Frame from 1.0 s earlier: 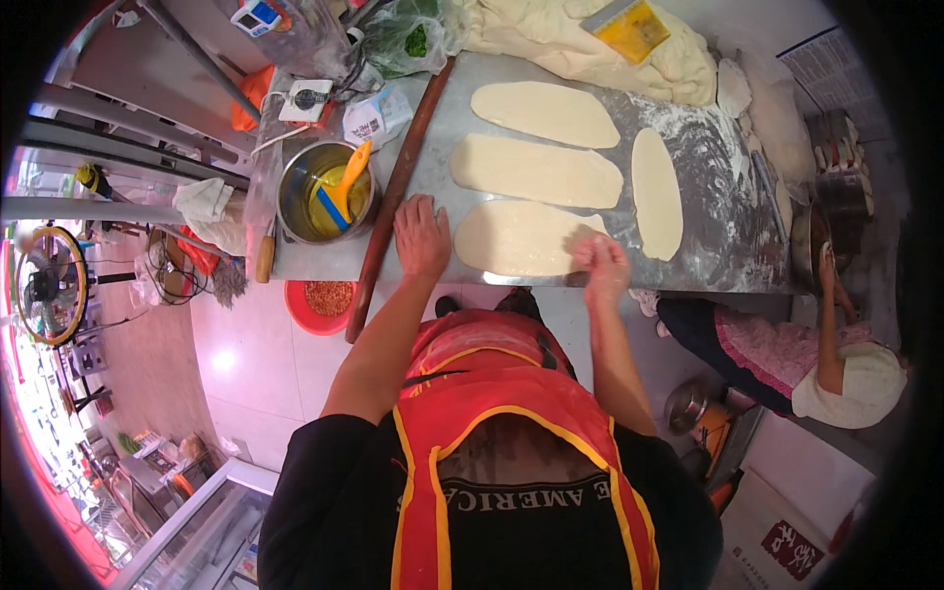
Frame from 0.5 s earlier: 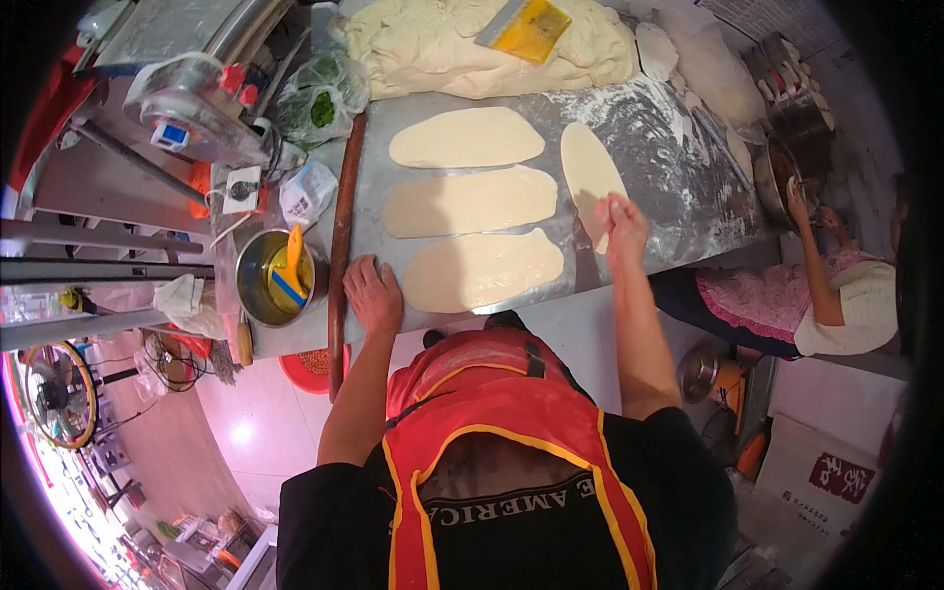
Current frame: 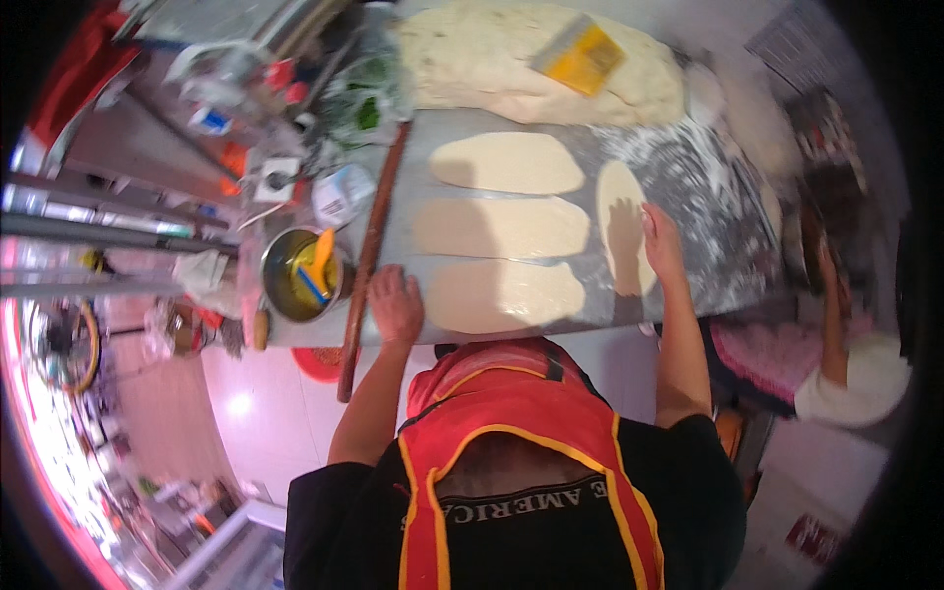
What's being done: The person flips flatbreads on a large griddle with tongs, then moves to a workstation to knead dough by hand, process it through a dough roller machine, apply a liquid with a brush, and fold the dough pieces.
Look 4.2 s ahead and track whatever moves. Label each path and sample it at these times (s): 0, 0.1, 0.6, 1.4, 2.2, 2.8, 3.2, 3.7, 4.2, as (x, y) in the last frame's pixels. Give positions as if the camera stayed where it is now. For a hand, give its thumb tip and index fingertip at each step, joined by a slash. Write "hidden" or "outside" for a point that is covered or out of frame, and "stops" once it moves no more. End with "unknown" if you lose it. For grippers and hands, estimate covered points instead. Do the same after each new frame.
right hand: (650, 217)/(650, 207) (630, 208)/(629, 195) (365, 204)/(358, 198) (420, 189)/(416, 193) (666, 188)/(664, 193) (658, 227)/(656, 235) (581, 150)/(580, 158) (585, 164)/(580, 169) (513, 196)/(508, 200)

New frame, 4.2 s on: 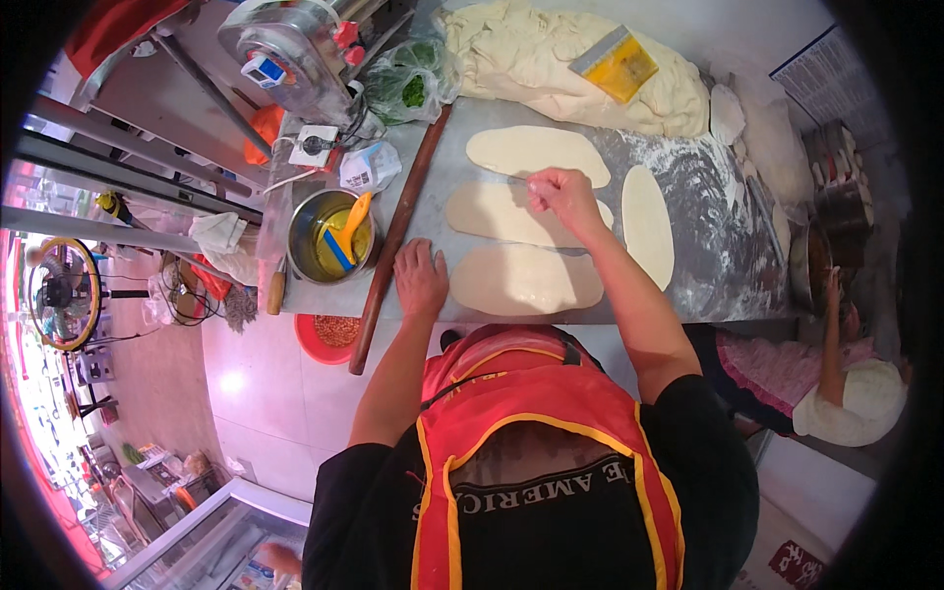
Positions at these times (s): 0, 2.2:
clear plastic bag of chopped scallions: (409, 83) (433, 81)
left hand: (441, 257)/(429, 243) (467, 265)/(447, 247)
right hand: (545, 185)/(539, 189) (441, 91)/(437, 91)

